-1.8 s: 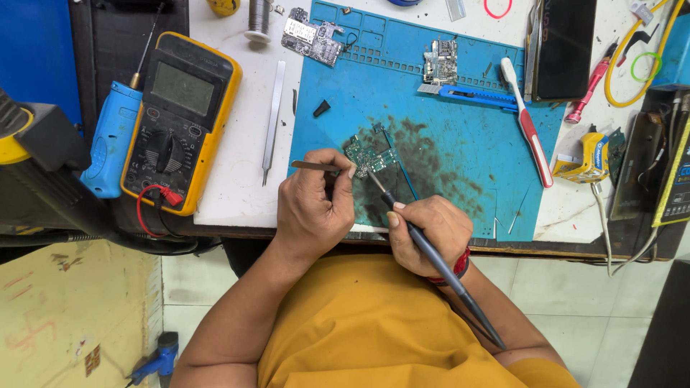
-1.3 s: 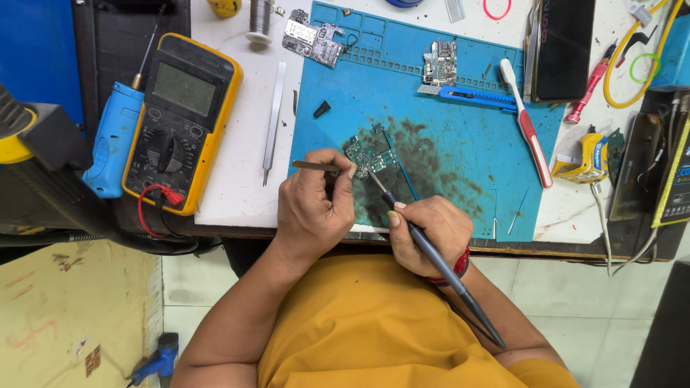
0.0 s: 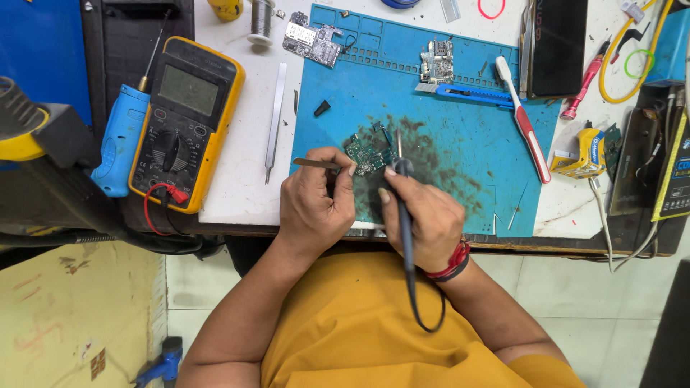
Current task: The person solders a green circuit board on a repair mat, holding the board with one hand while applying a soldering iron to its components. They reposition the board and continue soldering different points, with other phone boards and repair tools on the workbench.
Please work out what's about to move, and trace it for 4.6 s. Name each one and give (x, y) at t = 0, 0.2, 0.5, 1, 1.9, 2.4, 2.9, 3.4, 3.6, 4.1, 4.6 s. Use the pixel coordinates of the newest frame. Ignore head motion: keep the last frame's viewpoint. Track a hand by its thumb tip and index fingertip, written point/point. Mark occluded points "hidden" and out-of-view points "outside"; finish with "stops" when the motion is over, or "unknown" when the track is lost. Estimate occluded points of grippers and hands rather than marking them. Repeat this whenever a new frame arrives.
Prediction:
dark gray soldering iron: (404, 207) (397, 204) (406, 179) (379, 160) (440, 209) (427, 228) (426, 228) (425, 228) (434, 228) stops
dark metal tweezers: (326, 165) (330, 167) (294, 171) (296, 171) (319, 168) (327, 169) stops
green circuit board: (369, 152) (362, 149) (357, 147) (356, 162) (362, 155) stops
left hand: (349, 166)/(343, 159) (351, 171)/(346, 162) (331, 164)/(319, 158) (336, 165)/(323, 159) (349, 167)/(340, 162) stops
right hand: (389, 191)/(391, 171) (387, 186)/(379, 162) (384, 170)/(393, 140) (387, 153)/(369, 133) (404, 192)/(416, 169) (401, 205)/(405, 200) (400, 206)/(405, 201) (401, 207)/(405, 202) (408, 209)/(413, 199) (405, 203)/(411, 197) (405, 205)/(410, 199)

